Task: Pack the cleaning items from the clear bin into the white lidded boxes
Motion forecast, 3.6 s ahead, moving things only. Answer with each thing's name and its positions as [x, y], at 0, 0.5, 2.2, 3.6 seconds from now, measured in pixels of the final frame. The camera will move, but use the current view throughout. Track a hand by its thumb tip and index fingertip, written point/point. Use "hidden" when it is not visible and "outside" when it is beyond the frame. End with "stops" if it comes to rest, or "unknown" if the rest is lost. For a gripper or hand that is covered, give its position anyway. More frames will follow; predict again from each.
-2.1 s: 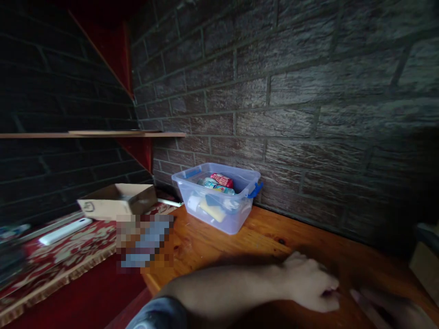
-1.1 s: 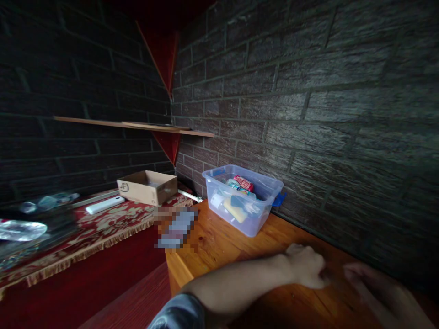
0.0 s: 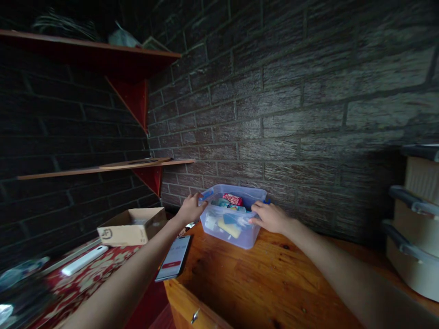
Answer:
clear plastic bin with blue latches: [232, 217] [246, 220] [259, 207] [259, 207]
white storage box: [425, 180] [425, 180] outside [434, 311]
light grey box lid with handle: [423, 151] [423, 151] outside [413, 262]
left hand: [207, 201]/[204, 197] [218, 201]/[215, 197] outside/[431, 131] [331, 237]/[322, 228]
right hand: [251, 220]/[255, 214] [273, 228]/[276, 221] outside outside

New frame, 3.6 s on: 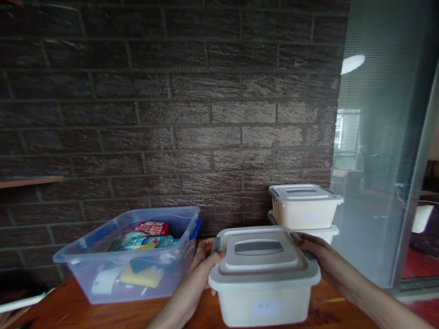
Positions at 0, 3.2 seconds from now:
white storage box: [265, 292] [247, 278]
light grey box lid with handle: [262, 253] [247, 251]
left hand: [223, 250]/[220, 241] [210, 247]/[213, 246]
right hand: [295, 241]/[288, 235] [281, 243]/[276, 244]

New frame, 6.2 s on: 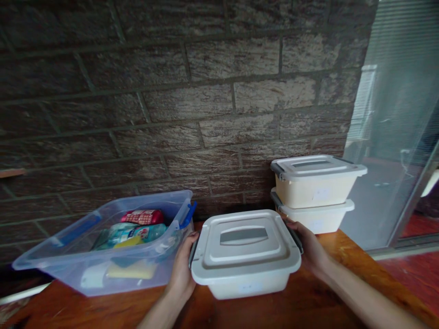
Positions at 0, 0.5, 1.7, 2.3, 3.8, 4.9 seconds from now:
white storage box: [247, 270] [247, 273] [244, 276] [257, 272] stops
light grey box lid with handle: [245, 241] [246, 240] [246, 241] [250, 242] [435, 314] [355, 268]
left hand: [199, 236]/[202, 235] [201, 240]/[207, 233] [196, 237]/[203, 228] [202, 234]/[210, 224] outside [205, 258]/[212, 245]
right hand: [287, 225]/[278, 221] [285, 225]/[276, 218] [284, 229]/[282, 238] [291, 221]/[288, 232] unknown

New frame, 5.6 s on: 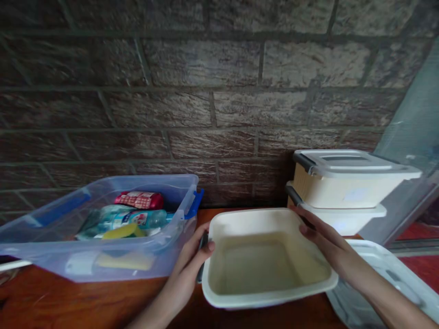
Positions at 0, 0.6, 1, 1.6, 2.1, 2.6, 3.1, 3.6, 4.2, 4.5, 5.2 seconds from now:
white storage box: [264, 259] [259, 266] [264, 266] [262, 268] [259, 264] [264, 275] [270, 266] [264, 280] stops
green cleaning cloth: hidden hidden hidden hidden hidden hidden hidden hidden hidden [133, 193] [106, 163]
left hand: [214, 240]/[218, 224] [207, 244]/[210, 227] [206, 243]/[212, 222] [205, 244]/[214, 224] [207, 246]/[213, 220] [205, 250]/[212, 224] [203, 260]/[211, 227] outside [117, 206]/[119, 199] [114, 182]/[117, 174] [72, 114]/[74, 112]
right hand: [302, 227]/[293, 209] [309, 246]/[297, 220] [309, 248]/[297, 222] [305, 243]/[291, 223] [309, 246]/[295, 225] [313, 257]/[300, 230] unknown

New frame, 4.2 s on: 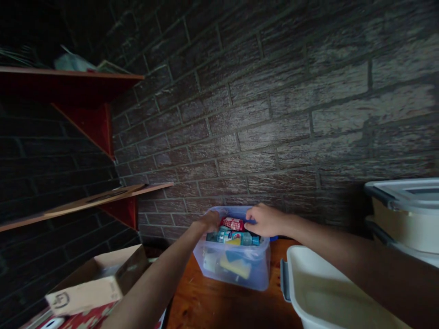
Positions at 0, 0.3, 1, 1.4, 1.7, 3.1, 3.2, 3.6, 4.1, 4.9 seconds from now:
green cleaning cloth: hidden [232, 214] [228, 197] [263, 193] [312, 211] [400, 262] [383, 257] [342, 246] [345, 234] [327, 230]
left hand: [227, 222]/[226, 218] [225, 207]/[224, 202] [220, 175]/[218, 173] [260, 155]/[261, 151] [292, 157]/[296, 149] [355, 260]/[329, 198] [338, 238]/[330, 202] [291, 197]/[291, 193] [283, 195]/[286, 206] [269, 190]/[271, 197]
right hand: [246, 226]/[248, 225] [254, 219]/[255, 219] [265, 213]/[264, 208] [264, 211]/[261, 199] [303, 204]/[294, 208] [358, 209]/[357, 221] [358, 210]/[353, 220] [363, 211]/[353, 216] [385, 194]/[373, 191] [400, 187]/[391, 190]

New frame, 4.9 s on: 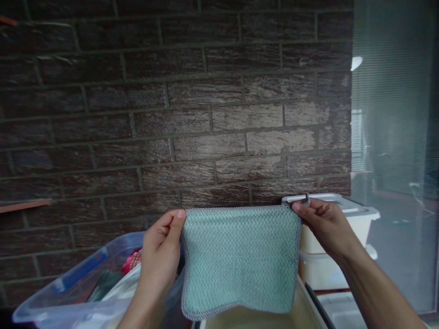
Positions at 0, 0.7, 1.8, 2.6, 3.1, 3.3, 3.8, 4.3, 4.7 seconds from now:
green cleaning cloth: [241, 260] [258, 294] [252, 269] [261, 283] [260, 278] [258, 271] [259, 302] [262, 294] [274, 275]
left hand: [187, 214]/[190, 223] [247, 250]/[253, 242] [212, 225]/[219, 230] [242, 244]/[239, 259] [229, 239]/[220, 258] [214, 228]/[210, 246] [251, 252]/[254, 258] [254, 250]/[251, 263] [228, 237]/[220, 253]
right hand: [295, 207]/[291, 210] [256, 248]/[261, 263] [283, 217]/[279, 219] [277, 223]/[282, 234] [287, 211]/[297, 231] [292, 206]/[295, 224] [254, 266]/[261, 269] [267, 237]/[274, 252] [297, 205]/[298, 221]

